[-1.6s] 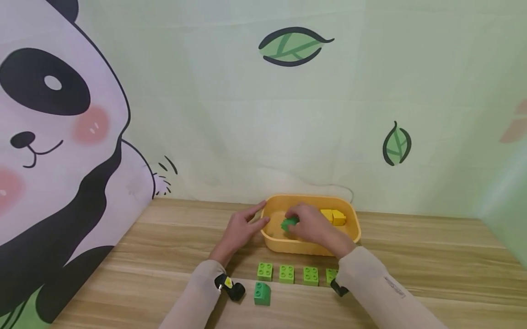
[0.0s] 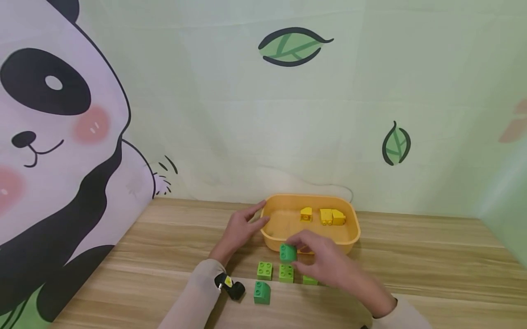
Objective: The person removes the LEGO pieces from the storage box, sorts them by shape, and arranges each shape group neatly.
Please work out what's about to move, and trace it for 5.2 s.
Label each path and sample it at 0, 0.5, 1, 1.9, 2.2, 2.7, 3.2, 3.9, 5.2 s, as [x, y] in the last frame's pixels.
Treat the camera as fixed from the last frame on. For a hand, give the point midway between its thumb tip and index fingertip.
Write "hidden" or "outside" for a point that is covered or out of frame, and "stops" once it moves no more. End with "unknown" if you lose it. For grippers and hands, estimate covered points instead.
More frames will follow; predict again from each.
dark green curved brick: [288, 253] [287, 272] [286, 284] [285, 297] stops
right hand: [284, 248] [284, 264] [280, 277] [279, 287] [279, 287] [280, 281] [288, 249] [289, 215] [299, 204]

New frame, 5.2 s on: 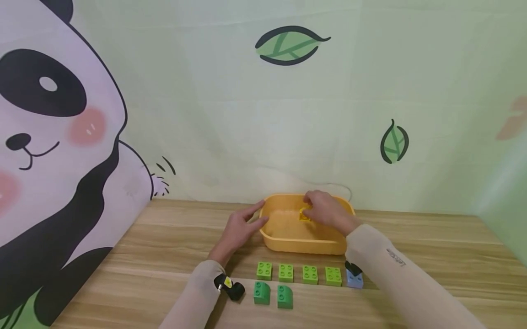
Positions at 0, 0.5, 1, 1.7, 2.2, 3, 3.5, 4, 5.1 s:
yellow curved brick: [305, 215] [304, 216] [303, 219] [303, 223] [303, 221] [298, 228] [298, 246] [301, 270] [311, 300]
right hand: [297, 203] [297, 209] [295, 211] [295, 216] [295, 215] [292, 224] [292, 241] [295, 264] [299, 292]

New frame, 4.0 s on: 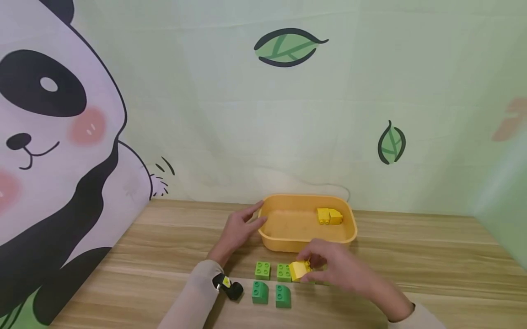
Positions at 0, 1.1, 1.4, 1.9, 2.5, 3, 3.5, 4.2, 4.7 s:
yellow curved brick: [300, 270] [309, 299] [310, 302] [311, 301] [310, 299] stops
right hand: [293, 264] [297, 291] [296, 292] [299, 286] [295, 283] [296, 286] [298, 286] [297, 284] [308, 244]

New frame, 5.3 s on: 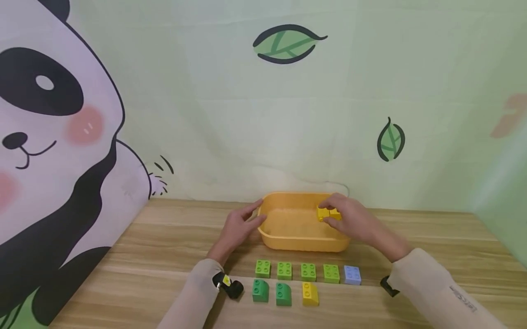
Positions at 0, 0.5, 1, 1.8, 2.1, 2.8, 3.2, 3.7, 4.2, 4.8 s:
yellow curved brick: [324, 213] [324, 213] [323, 214] [321, 218] [322, 219] [316, 214] [318, 225] [325, 241] [331, 261] [335, 280]
right hand: [314, 211] [314, 207] [315, 209] [313, 214] [313, 215] [306, 212] [310, 221] [315, 236] [320, 254] [325, 272]

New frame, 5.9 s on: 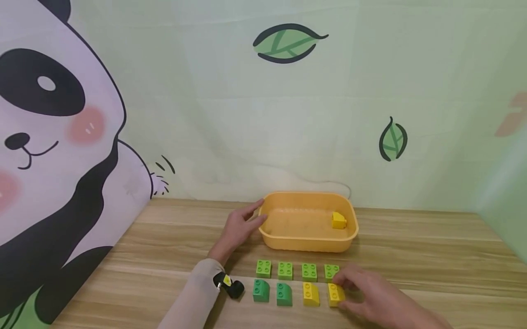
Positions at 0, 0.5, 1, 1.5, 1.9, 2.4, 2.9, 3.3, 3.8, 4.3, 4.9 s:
yellow curved brick: [339, 220] [339, 220] [339, 220] [339, 220] [339, 220] [339, 220] [338, 219] [337, 220] [332, 223] [329, 223] [326, 223]
right hand: [325, 287] [324, 288] [324, 289] [331, 265] [332, 238] [332, 218] [325, 214] [326, 214] [320, 216] [319, 218] [313, 215]

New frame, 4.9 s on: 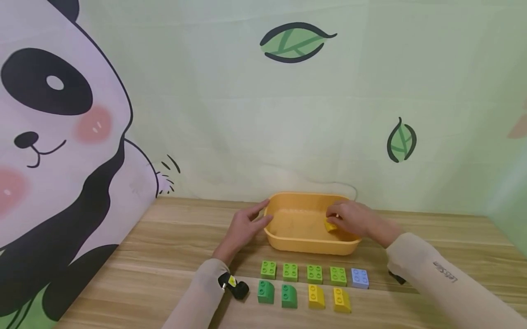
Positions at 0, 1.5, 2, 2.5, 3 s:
yellow curved brick: [332, 225] [337, 226] [347, 246] [358, 272] [363, 291]
right hand: [319, 216] [326, 223] [336, 240] [346, 265] [350, 281]

